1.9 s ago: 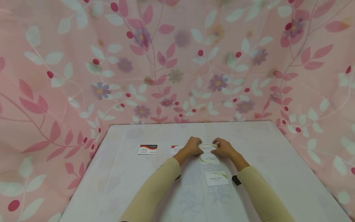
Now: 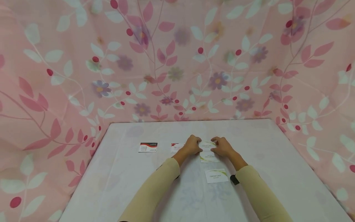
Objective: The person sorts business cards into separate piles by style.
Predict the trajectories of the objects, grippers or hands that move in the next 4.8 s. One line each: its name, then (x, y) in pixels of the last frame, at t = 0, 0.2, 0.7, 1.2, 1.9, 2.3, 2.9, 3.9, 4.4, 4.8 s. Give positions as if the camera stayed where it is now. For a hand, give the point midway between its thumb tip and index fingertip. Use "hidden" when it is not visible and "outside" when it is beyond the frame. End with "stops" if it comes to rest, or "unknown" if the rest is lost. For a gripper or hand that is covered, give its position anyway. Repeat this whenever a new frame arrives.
left hand: (201, 146) (201, 146) (201, 146) (201, 146) (202, 145) (203, 153) stops
right hand: (211, 146) (211, 146) (211, 146) (211, 145) (214, 143) (215, 150) (214, 156) (213, 156) (214, 152) (214, 152)

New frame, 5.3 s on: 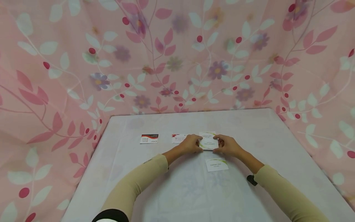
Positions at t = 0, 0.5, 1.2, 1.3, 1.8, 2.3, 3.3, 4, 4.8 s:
white business card with green curves: (209, 144) (209, 142) (210, 135) stops
left hand: (202, 145) (203, 144) (203, 136) (203, 136) (202, 136) (202, 136) (202, 137) (203, 137) (207, 146)
right hand: (213, 146) (213, 145) (213, 136) (213, 136) (212, 136) (213, 136) (213, 137) (213, 136) (216, 143)

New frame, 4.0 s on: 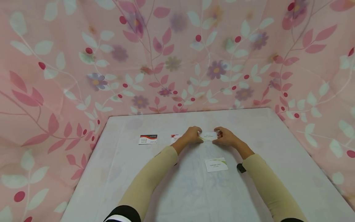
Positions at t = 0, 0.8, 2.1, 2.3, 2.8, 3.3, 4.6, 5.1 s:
white business card with green curves: (216, 165) (216, 165) (217, 165) (217, 164) (217, 165) (215, 162) (211, 140) (209, 137)
left hand: (202, 137) (206, 146) (211, 166) (210, 167) (210, 166) (208, 163) (204, 142) (202, 139)
right hand: (213, 136) (215, 144) (219, 165) (220, 166) (221, 161) (219, 159) (213, 142) (211, 138)

